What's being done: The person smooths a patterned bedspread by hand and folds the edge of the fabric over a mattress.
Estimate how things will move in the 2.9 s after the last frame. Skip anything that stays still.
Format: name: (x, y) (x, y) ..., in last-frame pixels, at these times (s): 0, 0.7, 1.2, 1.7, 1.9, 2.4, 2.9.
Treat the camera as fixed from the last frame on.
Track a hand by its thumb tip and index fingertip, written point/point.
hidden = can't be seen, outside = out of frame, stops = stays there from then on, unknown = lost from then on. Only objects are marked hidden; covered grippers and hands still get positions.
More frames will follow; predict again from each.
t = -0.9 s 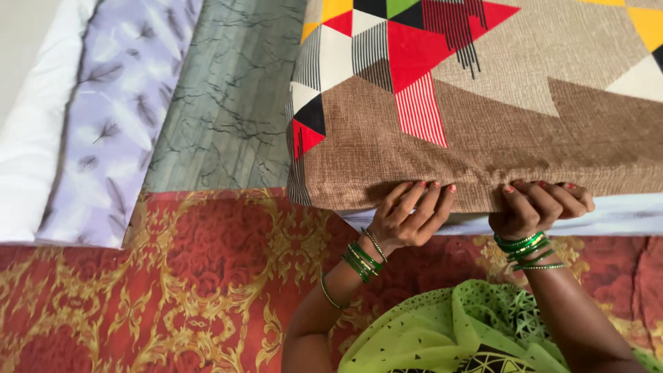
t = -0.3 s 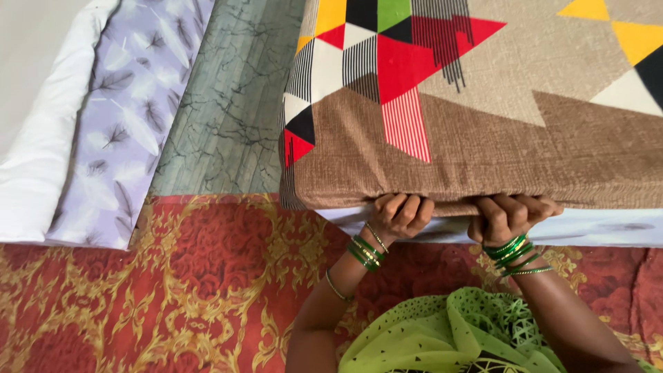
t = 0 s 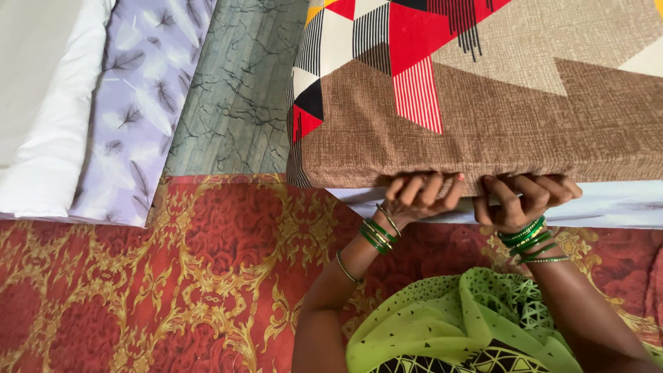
brown geometric patterned bedspread: (480, 88) (477, 91) (471, 93) (446, 92) (445, 93) (437, 94) (428, 94)
left hand: (455, 184)/(454, 180) (448, 181)/(441, 184) (381, 180)/(380, 183) (346, 169)/(349, 169) (348, 170)/(352, 171) (325, 177)/(326, 175) (327, 174)/(326, 182)
right hand: (481, 189)/(492, 185) (464, 194)/(473, 184) (435, 184)/(441, 186) (420, 185)/(419, 177) (422, 185)/(429, 184) (396, 179)/(406, 179) (372, 181)/(362, 177)

